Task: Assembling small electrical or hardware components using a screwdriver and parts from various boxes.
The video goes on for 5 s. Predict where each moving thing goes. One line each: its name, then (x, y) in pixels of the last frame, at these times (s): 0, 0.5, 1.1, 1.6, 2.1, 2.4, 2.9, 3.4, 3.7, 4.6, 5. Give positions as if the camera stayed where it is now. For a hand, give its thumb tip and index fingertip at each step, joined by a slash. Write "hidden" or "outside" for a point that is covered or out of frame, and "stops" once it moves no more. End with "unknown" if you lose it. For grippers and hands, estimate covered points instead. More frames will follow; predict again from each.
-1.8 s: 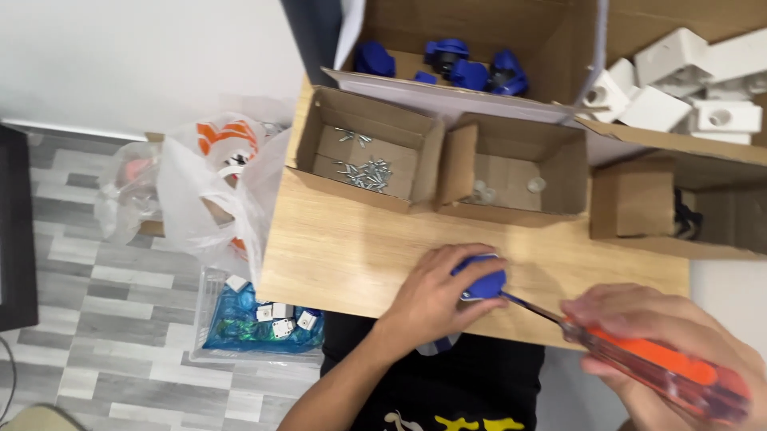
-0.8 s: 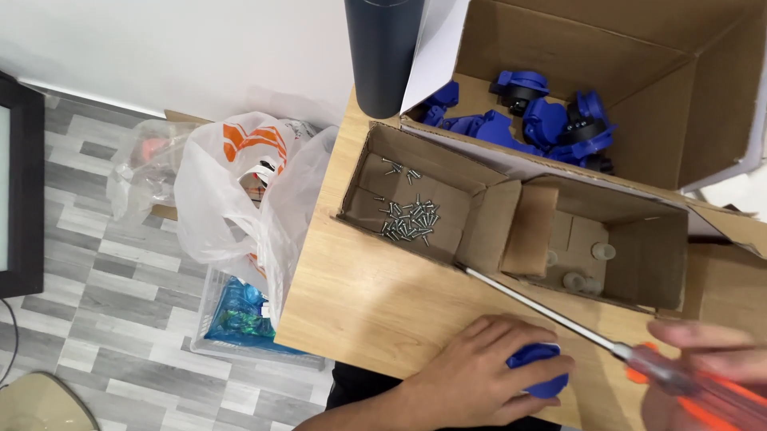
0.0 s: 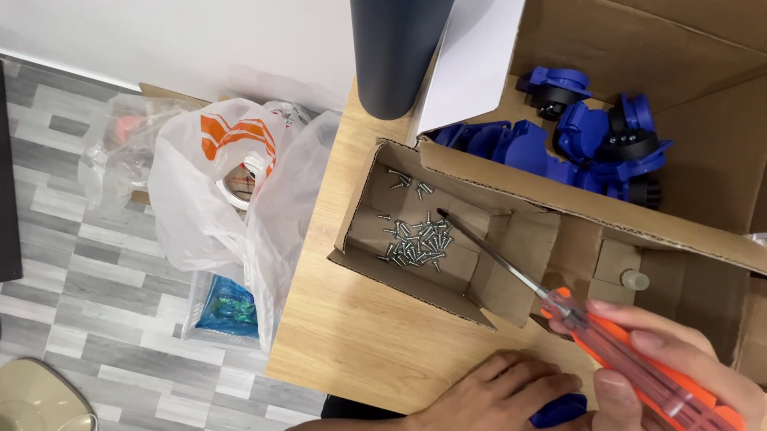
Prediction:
orange-handled screwdriver: (593, 333) (662, 383) outside outside outside outside outside outside outside outside outside
blue socket on white housing: (558, 413) (560, 420) (557, 427) (557, 427) (557, 427) (557, 427) (557, 427) (557, 427) (561, 428) outside outside
small silver screw: hidden (450, 223) (459, 391) outside (424, 409) (437, 416) outside outside (606, 429) outside outside
left hand: (551, 417)/(572, 383) outside/(599, 429) outside outside (433, 425)/(430, 408) (446, 430)/(446, 418) outside outside outside outside outside
right hand: (604, 361)/(625, 333) outside/(728, 403) outside outside outside outside outside outside outside outside outside

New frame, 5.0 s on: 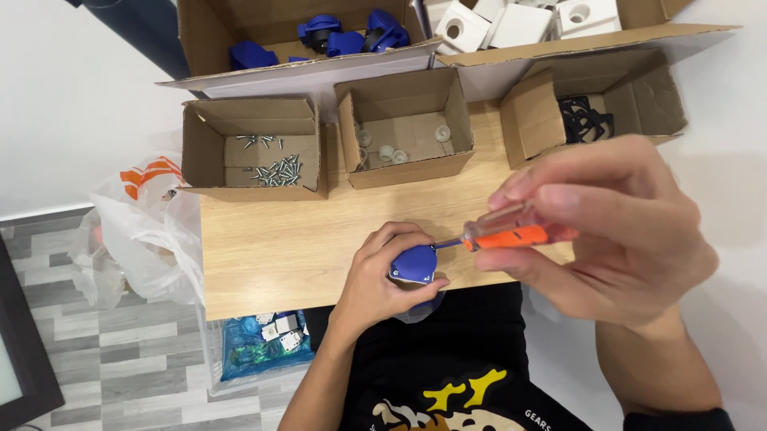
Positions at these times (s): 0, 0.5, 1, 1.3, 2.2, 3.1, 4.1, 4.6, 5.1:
orange-handled screwdriver: (497, 231) (491, 215) (491, 212) (488, 211) (494, 203) (485, 230) (489, 233) (484, 247) (477, 249)
right hand: (487, 250)/(538, 196) (485, 238)/(521, 183) (483, 234)/(513, 172) (489, 223)/(499, 162) (464, 248)/(525, 158) (469, 258)/(491, 195) (459, 263)/(506, 198) (463, 270)/(501, 214) (469, 277)/(491, 225)

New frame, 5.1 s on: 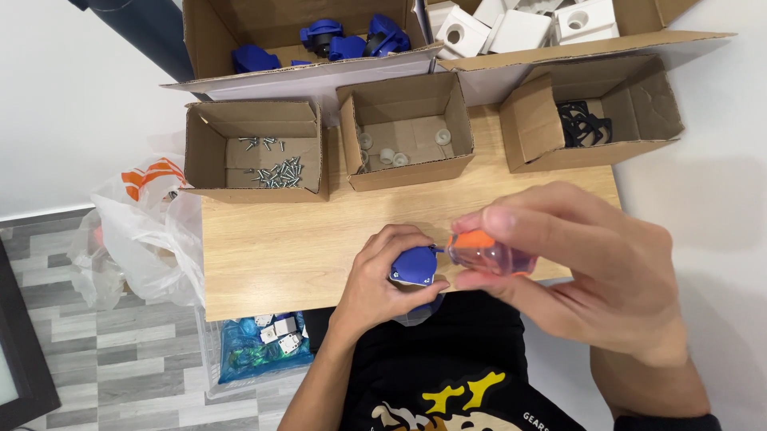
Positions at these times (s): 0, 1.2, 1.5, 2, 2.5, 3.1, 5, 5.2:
orange-handled screwdriver: (477, 250) (474, 252) (473, 253) (474, 233) (474, 241) (467, 249) (510, 200) (369, 150)
left hand: (447, 284)/(432, 243) (445, 286)/(431, 245) (446, 284)/(433, 245) (448, 287)/(432, 245) (448, 286)/(433, 246) (449, 286)/(434, 245) (425, 267)/(406, 242) (424, 266)/(403, 236)
right hand: (470, 278)/(491, 227) (468, 276)/(477, 221) (468, 275)/(468, 197) (459, 258)/(477, 194) (454, 263)/(481, 201) (446, 264)/(470, 215) (552, 207)/(551, 173) (376, 162)/(392, 133)

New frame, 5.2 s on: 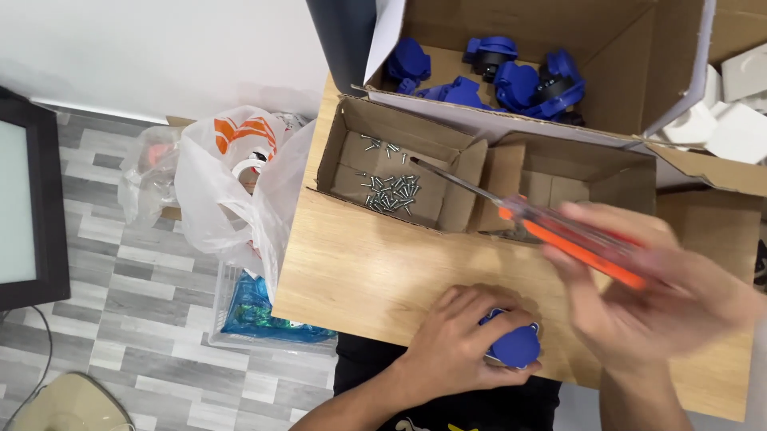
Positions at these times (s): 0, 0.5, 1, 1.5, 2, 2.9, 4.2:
orange-handled screwdriver: (545, 226) (557, 242) (605, 411) outside outside outside outside
small silver screw: hidden (412, 178) (430, 341) (426, 383) (426, 392) (431, 416) outside
left hand: (540, 359)/(529, 319) (546, 376)/(520, 300) (446, 395)/(445, 334) (433, 407)/(438, 392) (427, 416)/(437, 407) (426, 413)/(436, 407) outside
right hand: (548, 241)/(588, 222) (559, 261)/(663, 271) outside outside outside outside (490, 349)/(515, 292)

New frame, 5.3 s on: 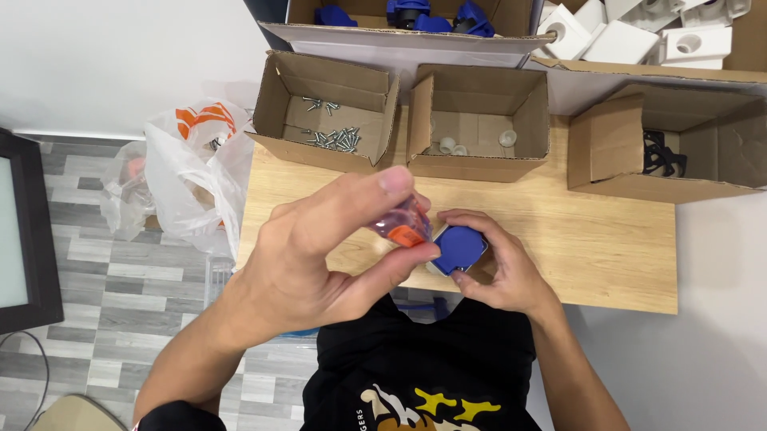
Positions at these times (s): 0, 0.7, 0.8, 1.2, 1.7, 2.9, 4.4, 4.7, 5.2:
orange-handled screwdriver: (405, 227) (454, 181) (463, 173) (457, 185) (496, 249) hidden hidden (481, 264) (491, 257)
left hand: (429, 252)/(400, 177) (486, 213)/(436, 192) (481, 209)/(441, 190) (464, 207)/(456, 184) (514, 269)/(475, 216) (473, 283)/(484, 298) (498, 233)/(484, 183) (442, 251)/(466, 284) (434, 247)/(468, 269)
right hand: (455, 273)/(448, 220) (457, 272)/(456, 227) (458, 275)/(463, 238) (458, 274)/(454, 236) (451, 279)/(453, 216) (455, 278)/(463, 249) (453, 268)/(460, 250) (451, 269)/(460, 243) (450, 274)/(451, 226)

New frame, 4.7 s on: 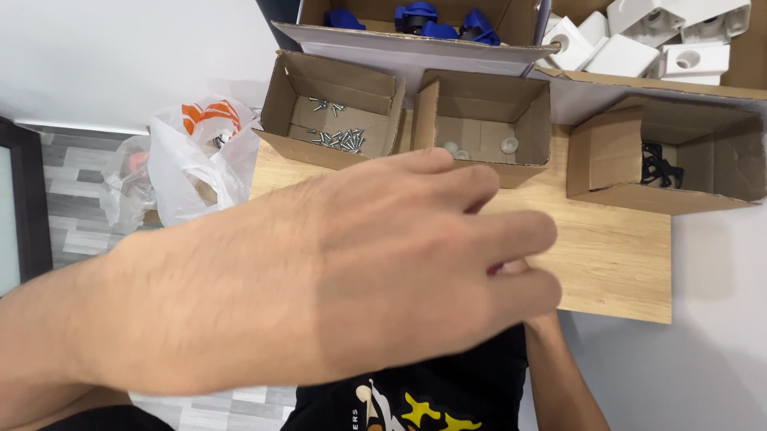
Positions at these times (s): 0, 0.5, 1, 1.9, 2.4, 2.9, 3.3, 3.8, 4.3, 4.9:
orange-handled screwdriver: (499, 266) (507, 260) (499, 223) (502, 207) (504, 197) (566, 202) (503, 266) (302, 43) (321, 96) (219, 142)
blue socket on white housing: hidden hidden hidden hidden (463, 247) (458, 254) (455, 258) stops
small silver screw: hidden hidden hidden hidden hidden hidden (447, 327) (437, 250) stops
left hand: (460, 252)/(483, 285) (451, 248)/(485, 270) (458, 236)/(470, 247) (494, 252)/(474, 275) (505, 215)/(539, 153) (683, 206)/(562, 241) (621, 228)/(532, 236) unknown
right hand: (455, 273)/(465, 248) (454, 279)/(456, 231) (452, 266)/(456, 230) (454, 277)/(461, 255) (451, 263)/(460, 225) (448, 272)/(456, 243) (450, 283)/(457, 233) (448, 288)/(455, 236) stops

